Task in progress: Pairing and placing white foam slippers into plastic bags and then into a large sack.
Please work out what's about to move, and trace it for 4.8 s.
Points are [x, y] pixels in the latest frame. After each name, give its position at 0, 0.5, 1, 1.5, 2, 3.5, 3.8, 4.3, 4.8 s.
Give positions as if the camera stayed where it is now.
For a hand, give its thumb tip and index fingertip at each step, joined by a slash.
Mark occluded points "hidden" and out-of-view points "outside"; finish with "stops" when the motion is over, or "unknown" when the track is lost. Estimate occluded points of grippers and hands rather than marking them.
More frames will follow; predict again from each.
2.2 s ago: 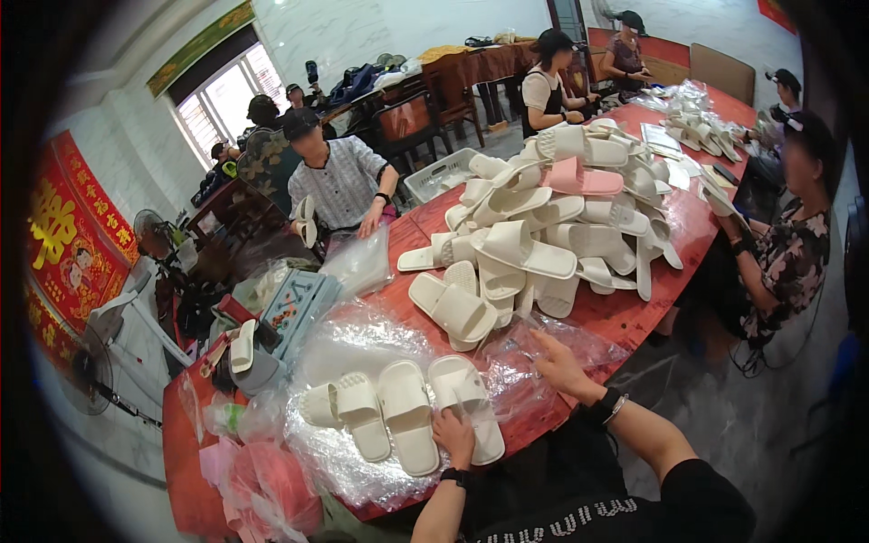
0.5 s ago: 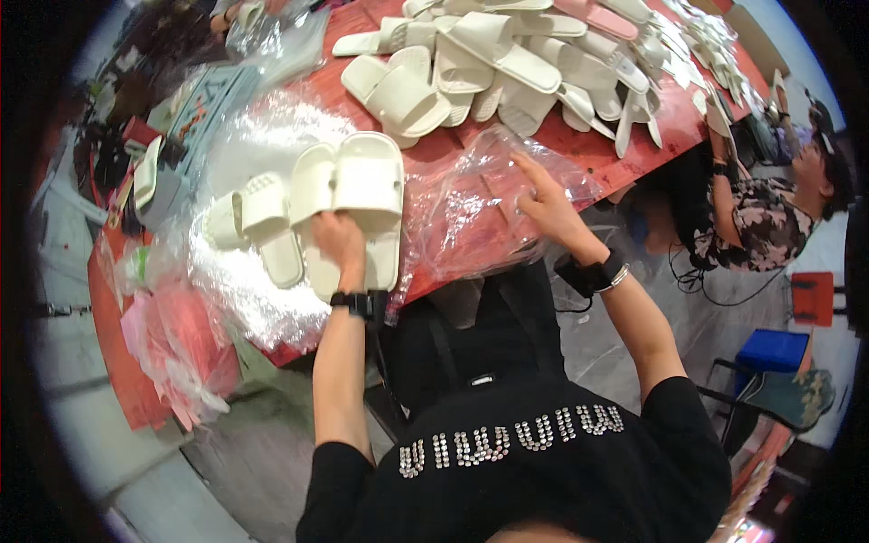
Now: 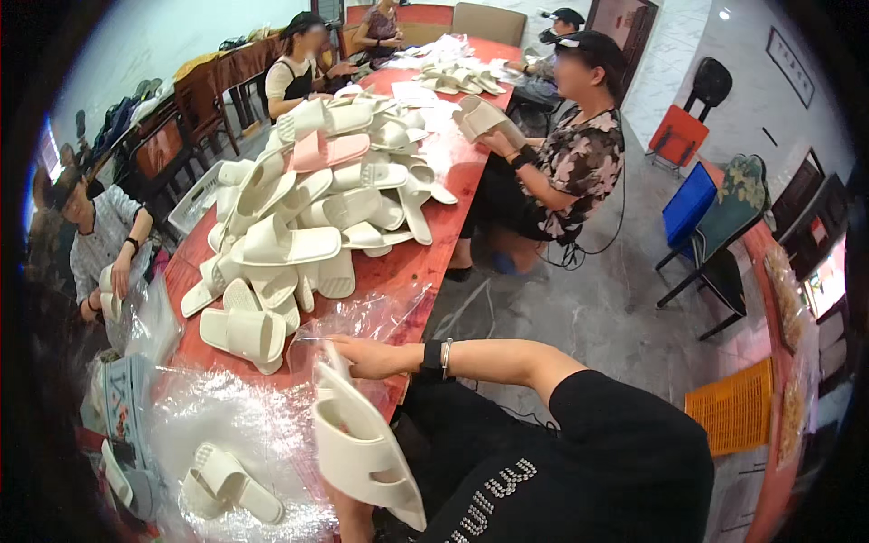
white foam slipper: [334, 407] [346, 425] [312, 419] [333, 434] [319, 428] [327, 401] stops
white foam slipper: [367, 455] [381, 443] [357, 414] [382, 417] [371, 407] [364, 370] [367, 364] [369, 368] [372, 371]
clear plastic bag: [367, 333] [367, 332] [353, 331] [368, 372] [351, 406] [348, 390] [351, 384] [361, 396] [358, 394]
left hand: [353, 454]/[337, 437] [358, 437]/[358, 425] [332, 428]/[327, 417] [353, 441]/[350, 441] [344, 436]/[341, 437] [340, 444]/[319, 428] [341, 441]/[334, 428] [352, 475]/[341, 470] [408, 448]/[383, 423]
right hand: [349, 372]/[318, 344] [375, 398]/[338, 371] [403, 415]/[354, 412] [426, 449]/[379, 466] [420, 433]/[373, 445] [426, 398]/[396, 391] [435, 381]/[415, 370] [417, 386]/[416, 373] [409, 406]/[404, 405]

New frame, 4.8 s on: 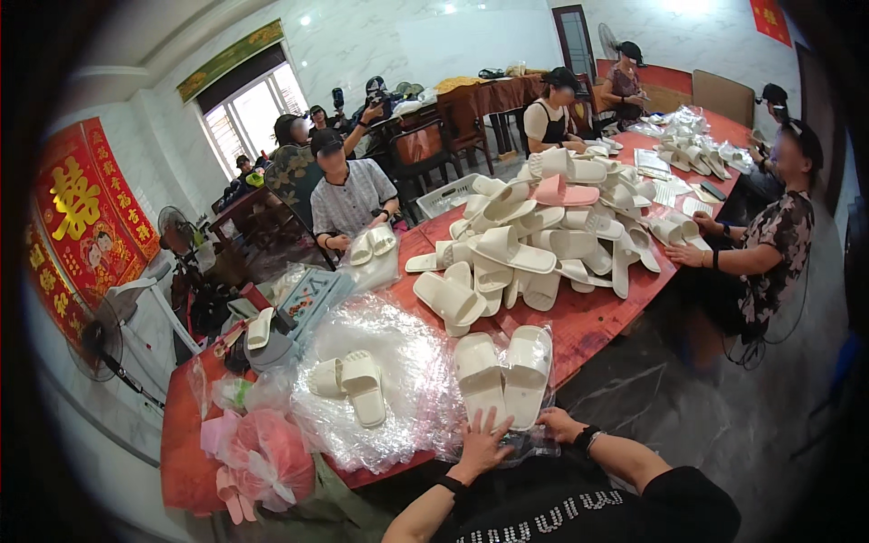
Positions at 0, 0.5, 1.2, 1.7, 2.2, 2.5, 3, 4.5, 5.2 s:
white foam slipper: [479, 380] [481, 380] [480, 385] [483, 384] [486, 376] [492, 375] [461, 373] [337, 525] [354, 527]
white foam slipper: [525, 376] [526, 372] [527, 375] [532, 375] [536, 368] [544, 371] [495, 361] [370, 537] [379, 535]
clear plastic bag: [504, 387] [506, 384] [505, 385] [509, 382] [509, 374] [517, 378] [476, 370] [361, 535] outside
green woven sack: [339, 502] [339, 502] [339, 502] [339, 502] [339, 502] [339, 502] [339, 502] [351, 504] [361, 520]
left hand: [508, 449]/[506, 416] [495, 443]/[501, 428] [502, 423]/[499, 426] [503, 420]/[499, 421] [510, 447]/[504, 407] [508, 410]/[513, 396] [474, 393]/[469, 389] [328, 534]/[337, 536] outside
right hand: [534, 421]/[531, 418] [544, 411]/[535, 411] [528, 434]/[518, 419] [516, 427]/[518, 421] [520, 409]/[516, 401] [518, 405]/[506, 378] [528, 319]/[521, 310] [424, 515]/[426, 513] [456, 510]/[456, 509]

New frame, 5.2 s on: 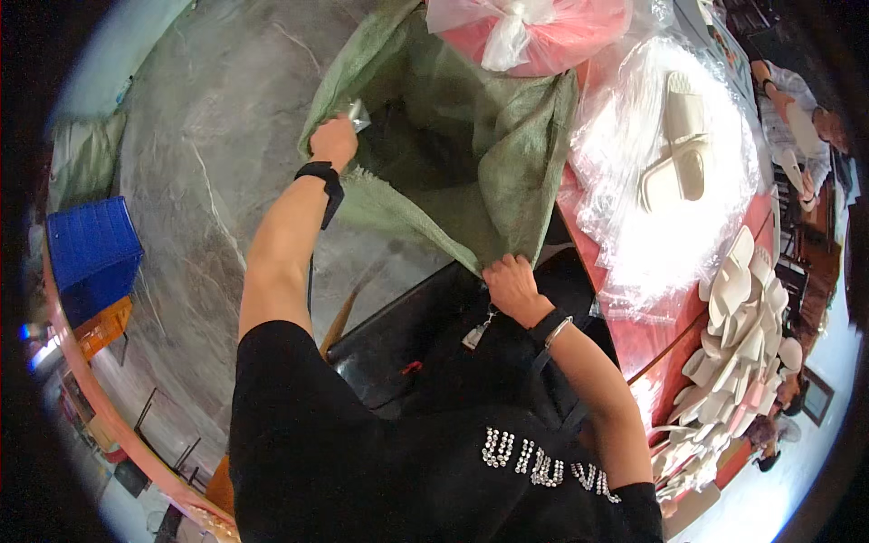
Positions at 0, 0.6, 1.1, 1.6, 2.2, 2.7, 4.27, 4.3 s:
white foam slipper: [444, 103] [468, 110] stops
clear plastic bag: [357, 117] [435, 138] stops
green woven sack: [441, 143] [464, 162] [471, 146] [492, 142] [453, 130] [497, 133] [490, 124] [476, 125]
tied bag of pink items: [527, 27] [527, 27] [527, 27] [527, 27] [527, 27] outside outside outside
left hand: [346, 131]/[341, 127] [413, 201]/[406, 178] [478, 119]/[472, 120] [552, 143]/[561, 118] [596, 99]/[603, 84] [452, 48]/[451, 41] [573, 18]/outside [562, 17]/outside
right hand: [494, 284]/[493, 280] [478, 301]/[484, 289] [505, 261]/[522, 255] [549, 225]/[570, 205] [541, 136]/[545, 105] [534, 107]/[556, 80] [537, 76]/[549, 56] [529, 81]/[537, 61]

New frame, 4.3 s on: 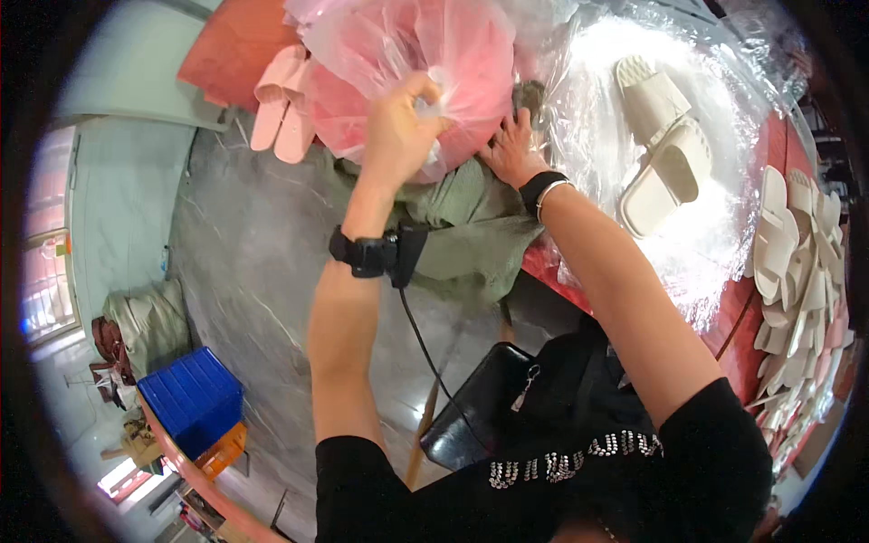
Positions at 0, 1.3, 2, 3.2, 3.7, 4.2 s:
green woven sack: [459, 228] [462, 218] [433, 241] [447, 225] stops
clear plastic bag: hidden hidden hidden [678, 240] [698, 258] [705, 276]
left hand: [454, 112]/[440, 96] [393, 205]/[389, 199] [326, 271]/[314, 234] [613, 226]/[618, 193] [643, 194]/[657, 156] [676, 315]/[696, 296]
right hand: [489, 150]/[487, 123] [497, 299]/[493, 284] [548, 327]/[526, 291] [714, 230]/[746, 224] [762, 253]/[755, 254] [699, 346]/[703, 336]

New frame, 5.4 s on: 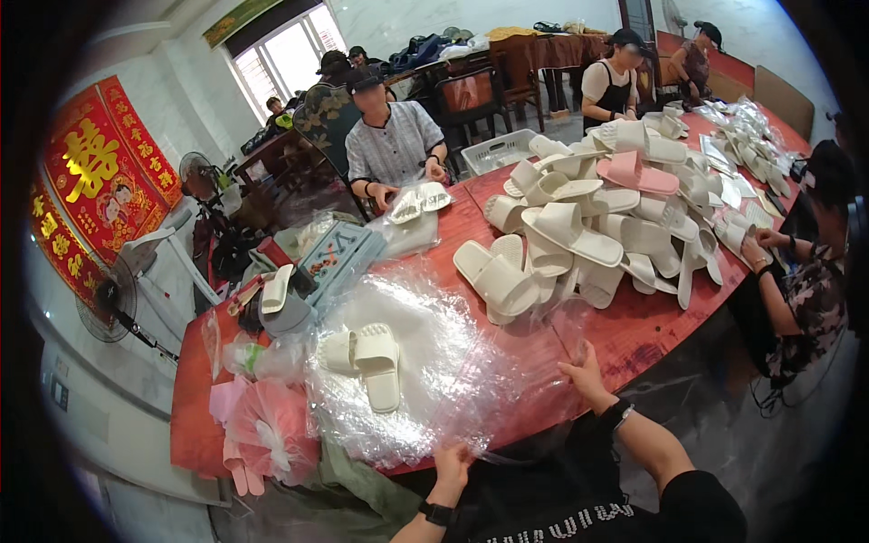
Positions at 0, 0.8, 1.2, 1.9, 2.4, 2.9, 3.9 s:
clear plastic bag: [516, 387] [519, 388] [517, 388] [500, 415] [515, 406] [516, 390] [497, 426]
white foam slipper: [570, 233] [570, 233] [570, 233] [570, 233] [570, 233] [572, 234] [428, 376]
left hand: [461, 440]/[451, 432] [477, 380]/[457, 358] [457, 373]/[440, 353] [514, 291]/[501, 268] [559, 256]/[551, 236] [573, 247]/[561, 248] [410, 387]/[420, 381]
right hand: [561, 363]/[581, 339] [572, 381]/[589, 349] [562, 398]/[556, 371] [550, 410]/[547, 407] [571, 402]/[564, 396] [575, 389]/[568, 379] [554, 403]/[554, 399]

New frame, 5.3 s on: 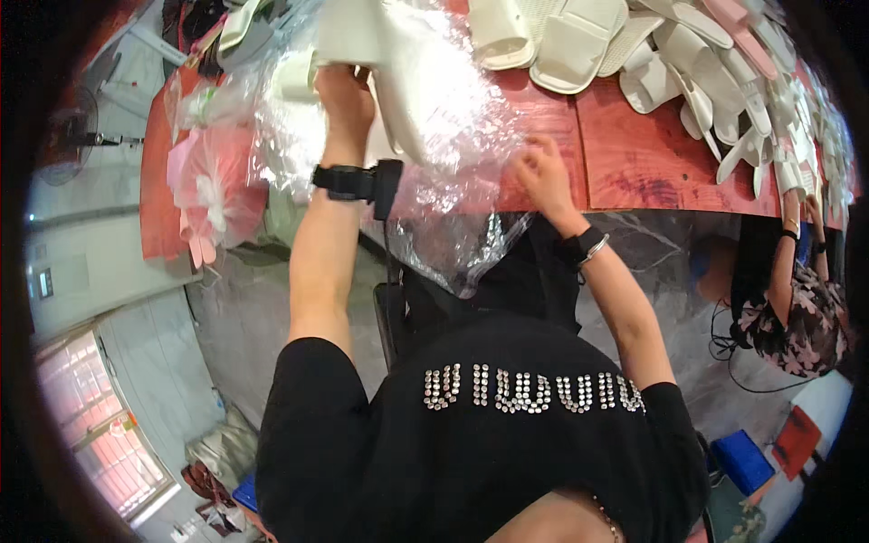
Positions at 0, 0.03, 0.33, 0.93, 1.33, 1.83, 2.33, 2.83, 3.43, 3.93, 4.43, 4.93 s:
clear plastic bag: [459, 204] [455, 206] [461, 212] [428, 161] [425, 163] [414, 159] [477, 161] [451, 172] [485, 163] [485, 166] [487, 177] [487, 169]
white foam slipper: [350, 41] [320, 49] [338, 98] [394, 233] [374, 214] [376, 190] [433, 147] [404, 132] [446, 143] [446, 152] stops
white foam slipper: [405, 81] [363, 82] [338, 175] [401, 285] [412, 272] [433, 198] [492, 184] [468, 146] [512, 140] [518, 149] stops
left hand: [367, 67]/[367, 62] [359, 72]/[357, 63] [367, 184]/[369, 167] [378, 261]/[396, 242] [373, 246]/[377, 230] [392, 204]/[393, 188] [445, 164]/[449, 151] [421, 138]/[420, 132] [500, 228]/[518, 203] [503, 222]/[520, 183] [414, 263]/[418, 242] [440, 236]/[451, 226]
right hand: [511, 165]/[520, 166] [510, 160]/[520, 161] [478, 146]/[491, 145] [479, 172]/[457, 168] [461, 203]/[420, 162] [452, 274]/[391, 257] [463, 255]/[399, 231] [519, 292]/[485, 265] [536, 262]/[516, 240] [529, 267]/[514, 245] [566, 238]/[565, 213] [533, 242]/[526, 229]

